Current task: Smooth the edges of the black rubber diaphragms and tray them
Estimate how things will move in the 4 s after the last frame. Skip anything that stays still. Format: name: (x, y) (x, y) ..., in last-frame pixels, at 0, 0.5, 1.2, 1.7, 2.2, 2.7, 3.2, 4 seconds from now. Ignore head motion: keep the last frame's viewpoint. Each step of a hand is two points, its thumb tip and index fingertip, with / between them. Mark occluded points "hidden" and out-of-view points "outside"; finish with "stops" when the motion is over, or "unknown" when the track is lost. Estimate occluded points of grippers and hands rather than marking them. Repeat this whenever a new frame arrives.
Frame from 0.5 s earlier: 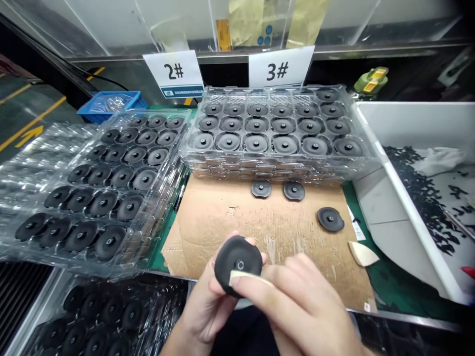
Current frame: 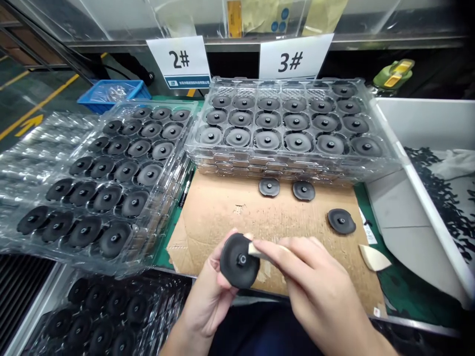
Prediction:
black rubber diaphragm: (240, 260) (239, 261) (238, 263) (251, 286) (235, 301) (216, 318) (222, 279) (229, 242)
cream wedge-shaped sponge: (256, 249) (246, 262) (230, 283) (275, 287) (263, 263) (255, 247) (187, 269) (232, 254)
right hand: (274, 266)/(245, 253) (232, 265)/(208, 259) (251, 299)/(226, 280) (291, 317)/(263, 297) outside (255, 266)/(244, 254) (221, 259)/(200, 259) (235, 248)/(217, 240)

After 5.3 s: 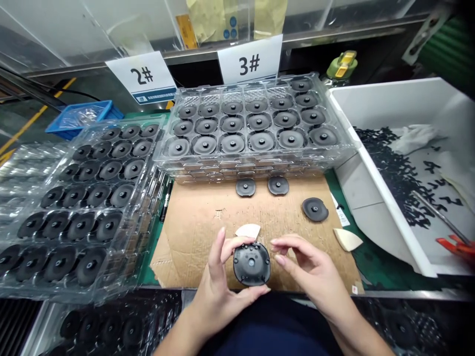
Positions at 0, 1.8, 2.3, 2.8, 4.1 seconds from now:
black rubber diaphragm: (252, 264) (276, 87) stops
black rubber diaphragm: hidden outside outside outside (216, 255)
left hand: (259, 285)/(219, 230) (245, 120)/(254, 109) unknown
right hand: (275, 256)/(270, 245) (227, 216)/(223, 217) (231, 213)/(229, 213) outside (253, 251)/(248, 228)

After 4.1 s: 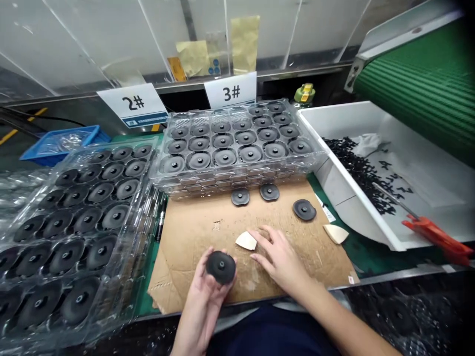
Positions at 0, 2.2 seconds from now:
black rubber diaphragm: (220, 266) (254, 303)
cream wedge-shaped sponge: (246, 240) (223, 281)
left hand: (215, 275)/(215, 251) (257, 271)/(270, 274)
right hand: (256, 256)/(248, 234) (254, 260)/(236, 264)

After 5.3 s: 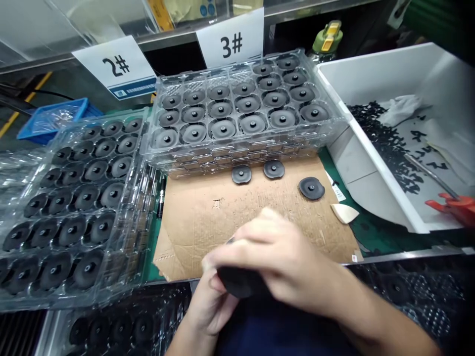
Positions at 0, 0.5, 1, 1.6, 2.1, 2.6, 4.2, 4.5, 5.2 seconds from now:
black rubber diaphragm: hidden (213, 247) (217, 251) (223, 257) (216, 260) (218, 257) (243, 275) (243, 266) (246, 246)
cream wedge-shaped sponge: hidden (254, 232) (206, 258) (241, 250) (233, 247) (226, 244) (218, 255) (215, 238) (265, 219)
right hand: (240, 270)/(207, 275) (268, 233)/(249, 230) (235, 272)/(209, 253) (261, 253)/(235, 244) (262, 242)/(250, 235) (239, 247)/(214, 238) (248, 264)/(215, 265) (255, 242)/(227, 237) (279, 227)/(267, 220)

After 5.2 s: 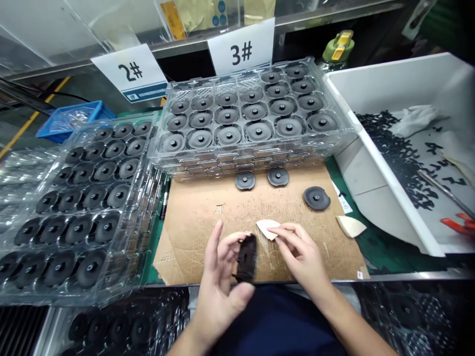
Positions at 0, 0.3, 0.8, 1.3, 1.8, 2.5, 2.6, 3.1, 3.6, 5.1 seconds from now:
black rubber diaphragm: (246, 258) (260, 260) (263, 282) (262, 289) (273, 294) (263, 298) (263, 298) (264, 303) (274, 297) (291, 327)
left hand: (246, 276)/(221, 225) (262, 283)/(232, 236) (279, 315)/(250, 235) (279, 331)/(251, 239) (283, 327)/(274, 252) (279, 353)/(250, 239) (279, 351)/(253, 239) outside/(262, 241) (284, 353)/(267, 241) outside/(295, 262)
right hand: (281, 238)/(269, 230) (289, 251)/(283, 239) (278, 296)/(269, 281) (281, 305)/(280, 301) (287, 302)/(287, 309) (286, 307)/(286, 296) (283, 314)/(281, 303) (283, 322)/(287, 323) (308, 314)/(310, 310) (319, 351)/(319, 341)

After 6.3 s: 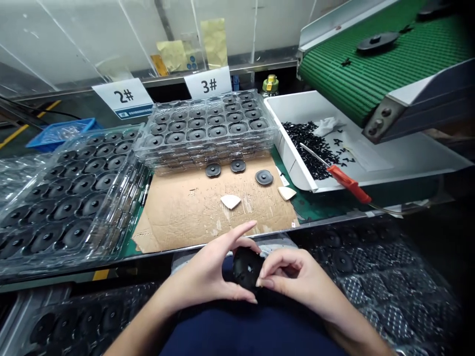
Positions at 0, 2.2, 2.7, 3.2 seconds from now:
black rubber diaphragm: (377, 43) (377, 43) (310, 109) (254, 165)
right hand: (261, 283)/(261, 280) (311, 151)/(301, 149) unknown

